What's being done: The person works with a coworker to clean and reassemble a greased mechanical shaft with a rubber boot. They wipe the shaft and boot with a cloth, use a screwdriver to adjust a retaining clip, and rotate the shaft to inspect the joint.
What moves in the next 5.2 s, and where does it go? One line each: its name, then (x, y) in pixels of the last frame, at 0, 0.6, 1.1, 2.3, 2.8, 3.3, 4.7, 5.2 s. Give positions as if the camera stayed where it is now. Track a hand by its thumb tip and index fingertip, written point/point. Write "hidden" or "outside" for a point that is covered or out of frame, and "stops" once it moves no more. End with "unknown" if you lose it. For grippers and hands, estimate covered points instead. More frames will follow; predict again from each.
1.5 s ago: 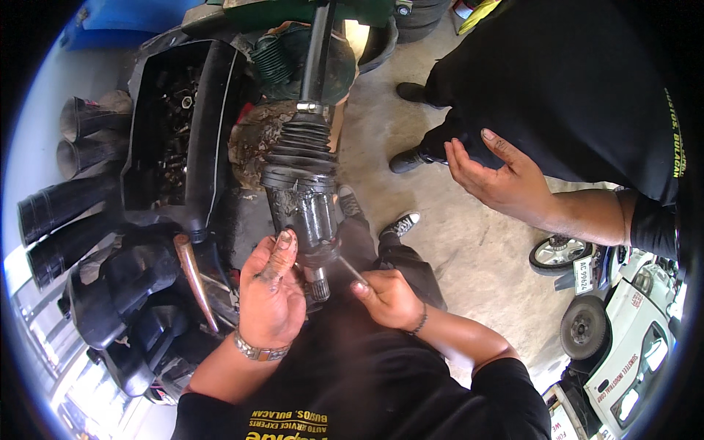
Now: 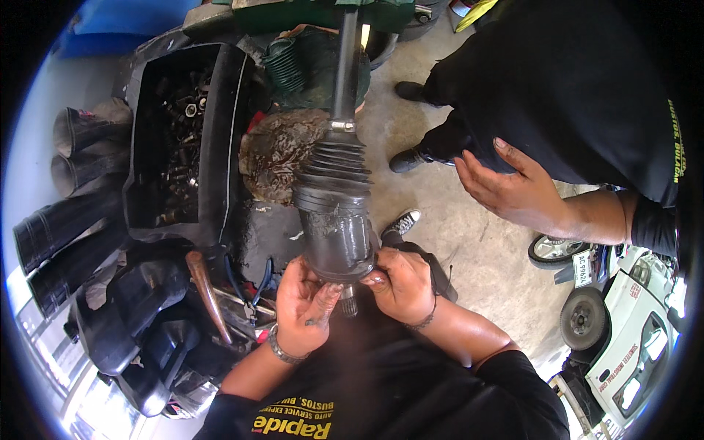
axle shaft with black rubber boot: (334, 176) (352, 202) (368, 164) (355, 162) (363, 162) (365, 162) (362, 153) (357, 174)
yellow-handled screwdriver: hidden (421, 254) hidden (417, 228) (395, 217) (409, 226) hidden (371, 311)
left hand: (338, 286)/(327, 256) (323, 274)/(326, 254) (336, 250)/(352, 224) (306, 259)/(366, 234) (329, 258)/(355, 220) (327, 262)/(361, 224) (323, 259)/(370, 210) (325, 261)/(376, 216)
right hand: (356, 277)/(371, 259) (369, 279)/(370, 284) (359, 227)/(353, 262) (363, 271)/(381, 279) (369, 275)/(378, 235) (379, 266)/(395, 247) (438, 211)/(413, 222) (408, 266)/(384, 265)

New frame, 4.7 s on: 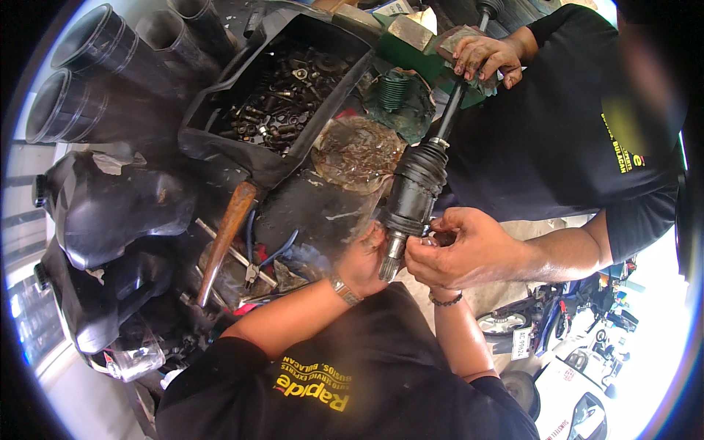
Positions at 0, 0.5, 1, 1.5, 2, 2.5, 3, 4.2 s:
axle shaft with black rubber boot: (422, 167) (425, 175) (427, 176) (428, 171) (427, 169) (427, 171) (447, 131) (424, 183)
yellow-handled screwdriver: hidden (402, 282) (401, 285) (406, 288) (398, 292) (392, 294) hidden hidden
right hand: (450, 229)/(433, 231) (443, 244)/(425, 243) (453, 246)/(435, 229) (446, 238)/(440, 217) (424, 242)/(432, 208) (434, 246)/(409, 242) (445, 228)/(427, 216) (416, 249)/(412, 241)

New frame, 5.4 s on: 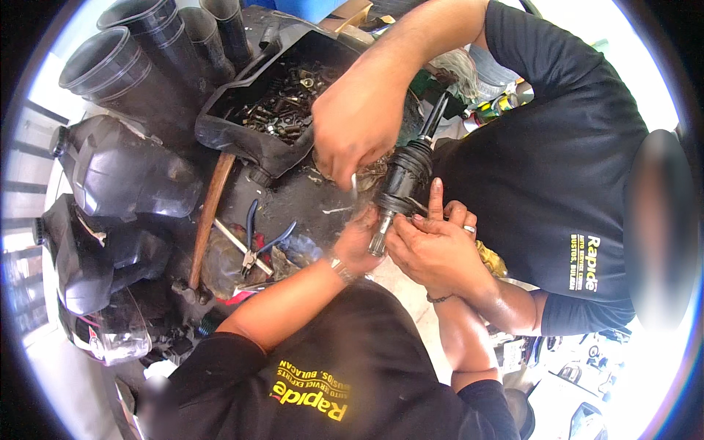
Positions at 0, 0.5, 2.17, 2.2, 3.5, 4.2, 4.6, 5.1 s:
axle shaft with black rubber boot: (411, 165) (408, 187) (407, 170) (407, 171) (410, 160) (412, 159) (422, 157) (426, 156)
yellow-handled screwdriver: (480, 251) (479, 238) (467, 201) (468, 201) (443, 124) stops
left hand: (371, 203)/(404, 197) (372, 204)/(396, 203) (363, 212)/(397, 214) (365, 212)/(399, 214) (374, 205)/(396, 194) (380, 200)/(390, 195) (388, 196)/(406, 187) (395, 194)/(394, 202)
right hand: (415, 224)/(426, 188) (403, 233)/(407, 224) (395, 236)/(392, 223) (396, 235)/(392, 222) (414, 222)/(407, 204) (417, 219)/(413, 203) (438, 209)/(428, 191) (437, 209)/(443, 184)

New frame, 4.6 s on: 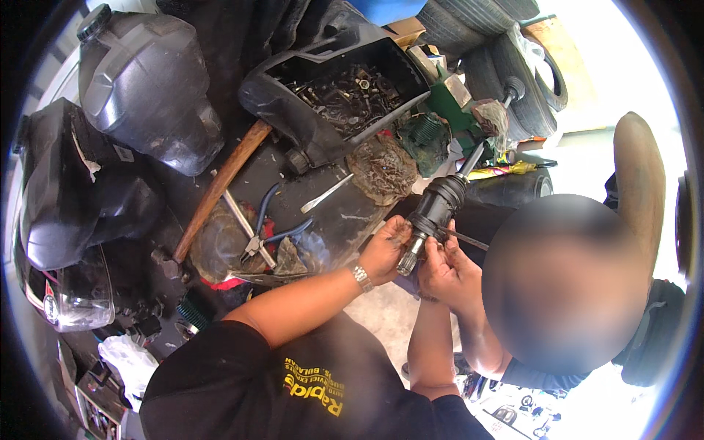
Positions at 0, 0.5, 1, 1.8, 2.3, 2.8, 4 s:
axle shaft with black rubber boot: (447, 196) (450, 195) (450, 195) (451, 194) (454, 192) (444, 189) (431, 182)
left hand: (408, 222)/(425, 218) (414, 222)/(411, 229) (416, 219)/(411, 228) (417, 219)/(414, 228) (414, 219)/(415, 227) (403, 216)/(418, 215) (384, 200)/(389, 192)
right hand: (442, 245)/(437, 226) (440, 244)/(451, 223) (438, 247)/(429, 231) (447, 241)/(451, 217) (460, 229)/(446, 230) (419, 227)/(432, 220) (417, 224)/(430, 208)

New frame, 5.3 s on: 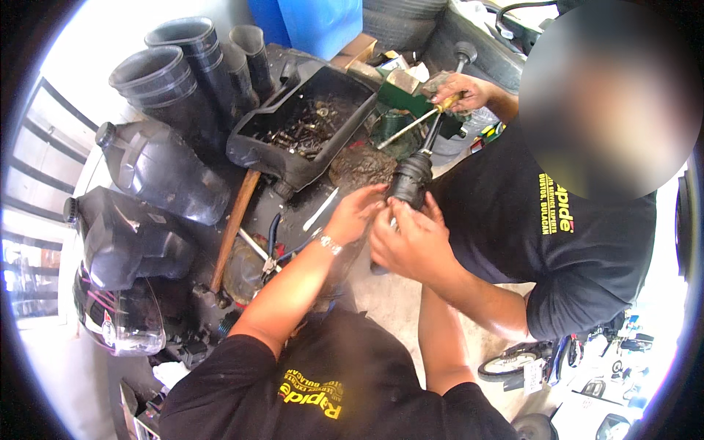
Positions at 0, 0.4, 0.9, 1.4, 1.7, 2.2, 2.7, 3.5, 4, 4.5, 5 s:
axle shaft with black rubber boot: (414, 172) (406, 174) (406, 175) (399, 176) (397, 177) (395, 176) (401, 178) (394, 177) (400, 174) (399, 178) (405, 185)
left hand: (382, 204)/(385, 187) (372, 209)/(378, 190) (373, 191)/(373, 182) (390, 179)/(383, 181) (393, 172)/(387, 176) (381, 173)/(378, 173) (377, 214)/(371, 209) (376, 212)/(372, 208) (381, 208)/(377, 204) (380, 214)/(377, 205) (369, 212)/(378, 209)
right hand: (403, 224)/(406, 203) (405, 218)/(415, 196) (421, 204)/(417, 194) (410, 194)/(407, 194) (413, 185)/(405, 187) (411, 195)/(403, 195) (405, 223)/(390, 220) (392, 217)/(383, 213) (398, 212)/(385, 210) (406, 217)/(397, 211) (399, 225)/(394, 216)

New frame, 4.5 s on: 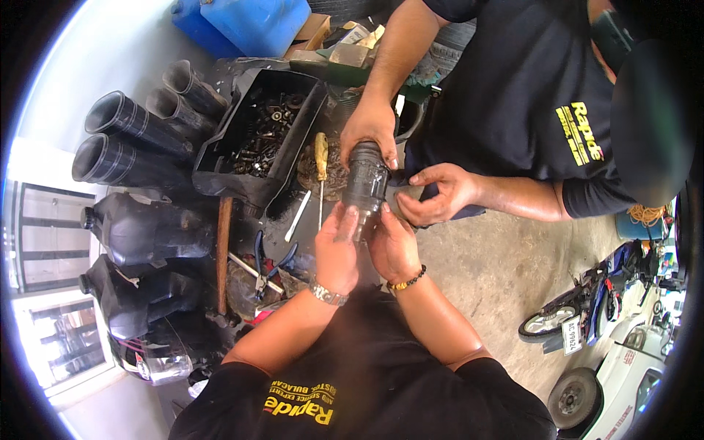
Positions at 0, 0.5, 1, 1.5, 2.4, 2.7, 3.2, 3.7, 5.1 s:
axle shaft with black rubber boot: (367, 161) (379, 167) (383, 162) (382, 161) (386, 157) (385, 161) (386, 170) (378, 167) (372, 160)
left hand: (352, 209)/(351, 199) (339, 211)/(352, 203) (338, 214)/(334, 211) (345, 216)/(336, 208) (344, 194)/(343, 194) (345, 197)/(343, 197) (343, 191)/(342, 188) (344, 187)/(345, 180) (358, 195)/(359, 191)
right hand: (387, 204)/(379, 197) (382, 214)/(378, 203) (383, 224)/(380, 218) (375, 218)/(374, 209) (386, 209)/(380, 199) (383, 212)/(379, 202) (379, 207)/(380, 198) (371, 210)/(376, 203) (342, 221)/(339, 217)

